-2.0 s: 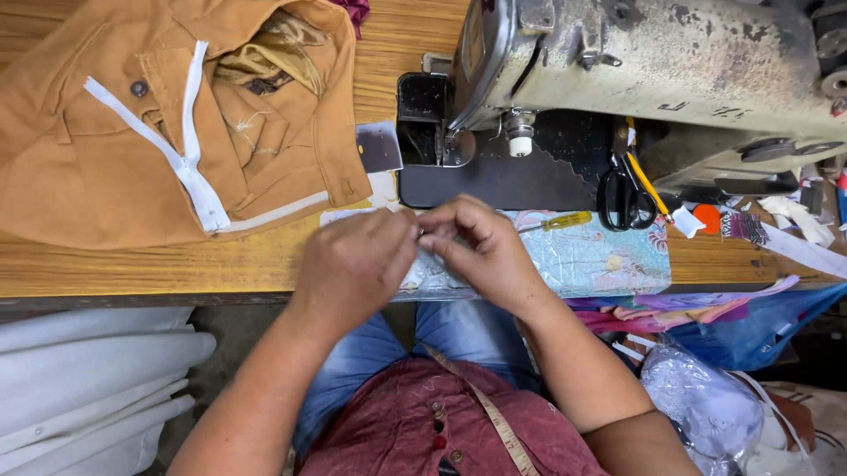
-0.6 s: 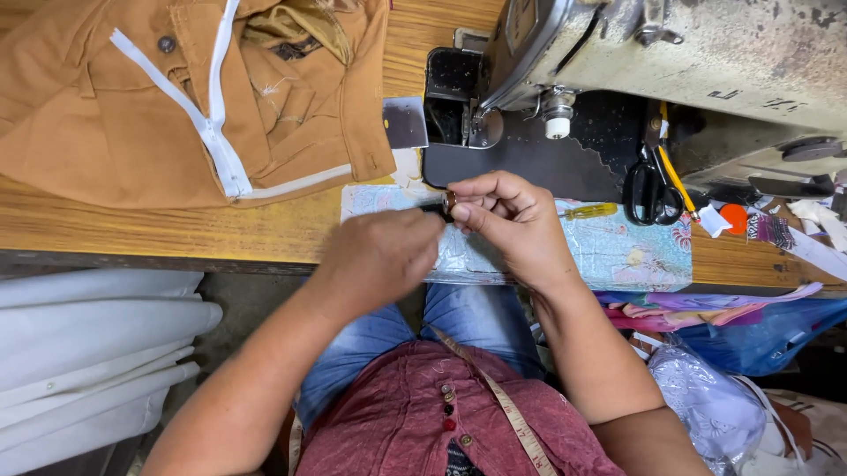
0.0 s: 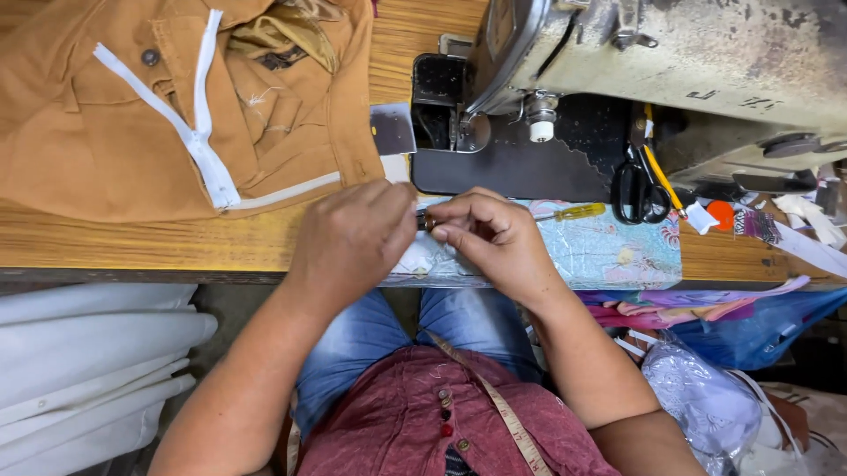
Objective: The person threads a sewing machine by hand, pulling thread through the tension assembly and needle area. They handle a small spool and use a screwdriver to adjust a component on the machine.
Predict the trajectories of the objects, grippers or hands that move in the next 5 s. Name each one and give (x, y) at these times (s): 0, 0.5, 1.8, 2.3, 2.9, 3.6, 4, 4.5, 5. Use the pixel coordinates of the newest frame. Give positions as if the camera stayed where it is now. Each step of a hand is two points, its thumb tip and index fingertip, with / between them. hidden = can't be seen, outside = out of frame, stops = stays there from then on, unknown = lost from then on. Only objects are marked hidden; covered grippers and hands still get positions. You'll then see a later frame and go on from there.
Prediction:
small metal bobbin with brown thread: (430, 222) (440, 207) (458, 192) (483, 193) (480, 194) hidden hidden hidden hidden
black thread snips: (420, 219) (420, 219) (420, 219) (420, 219) (419, 206) (459, 221) (475, 242) (479, 226) (484, 225)
left hand: (414, 207)/(402, 222) (438, 226)/(432, 235) (401, 228)/(404, 237) (358, 231)/(360, 239) (410, 219)/(407, 198) (454, 219)/(441, 220) (467, 241)/(456, 239) (479, 232)/(466, 225) (481, 223)/(463, 229)
right hand: (434, 233)/(433, 213) (443, 221)/(444, 198) (461, 199)/(459, 178) (488, 203)/(483, 185) (480, 194)/(474, 184) (486, 202)/(477, 192) (505, 204)/(499, 195) (510, 208)/(501, 198) (513, 206)/(504, 197)

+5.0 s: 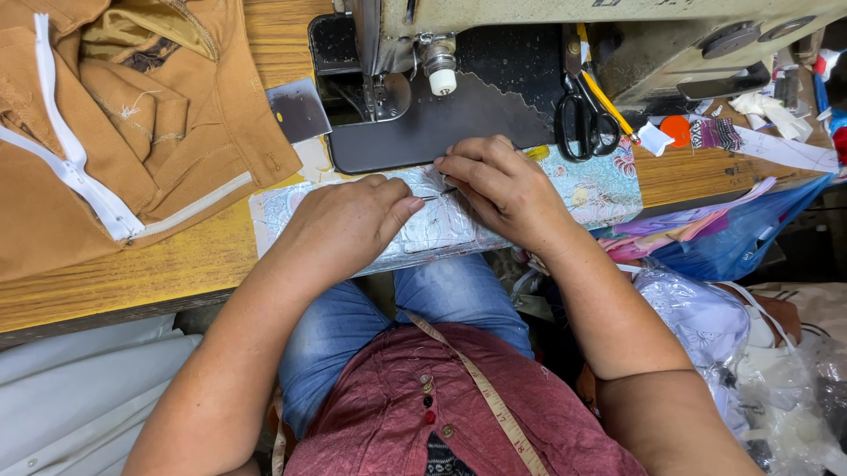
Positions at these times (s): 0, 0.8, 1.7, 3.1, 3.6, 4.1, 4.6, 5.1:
small metal bobbin with brown thread: hidden hidden (686, 139) (543, 149) (411, 179) hidden hidden hidden
black thread snips: (420, 198) (421, 205) hidden hidden (402, 149) stops
dark metal bobbin case: hidden hidden hidden (530, 145) (401, 180) (374, 190) (393, 190) (398, 189)
left hand: (416, 197)/(405, 205) (419, 210)/(411, 209) outside (521, 162)/(521, 124) (397, 190)/(393, 164) (365, 218)/(346, 186) (358, 213)/(365, 221) (360, 206)/(366, 201)
right hand: (449, 172)/(435, 164) (451, 174)/(435, 168) (692, 156)/(702, 130) (544, 161)/(549, 135) (407, 193)/(410, 153) (366, 199)/(370, 173) (392, 200)/(389, 171) (398, 198)/(394, 173)

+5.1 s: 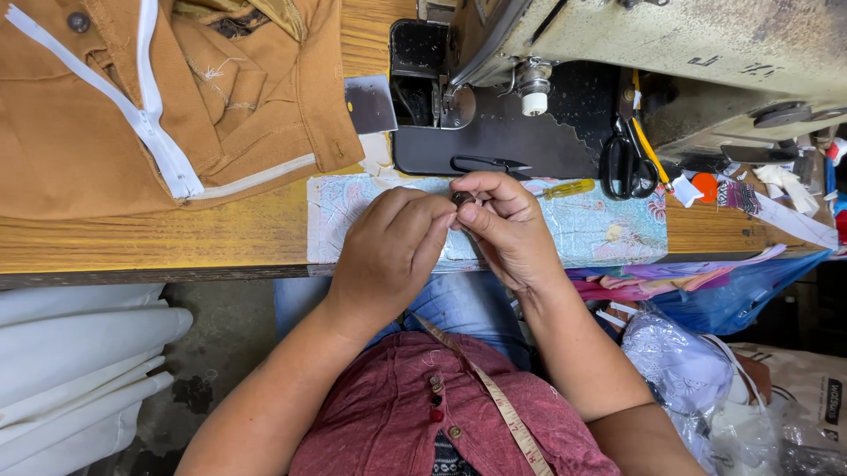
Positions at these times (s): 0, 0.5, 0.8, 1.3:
dark metal bobbin case: (462, 200) (475, 193) (482, 184) (480, 183)
left hand: (446, 211)/(452, 207) (441, 219)/(444, 224) (422, 219)/(427, 221) (416, 226)/(418, 229)
right hand: (462, 208)/(460, 184) (487, 192)/(469, 172) (493, 185)/(474, 167) (490, 188)/(483, 166)

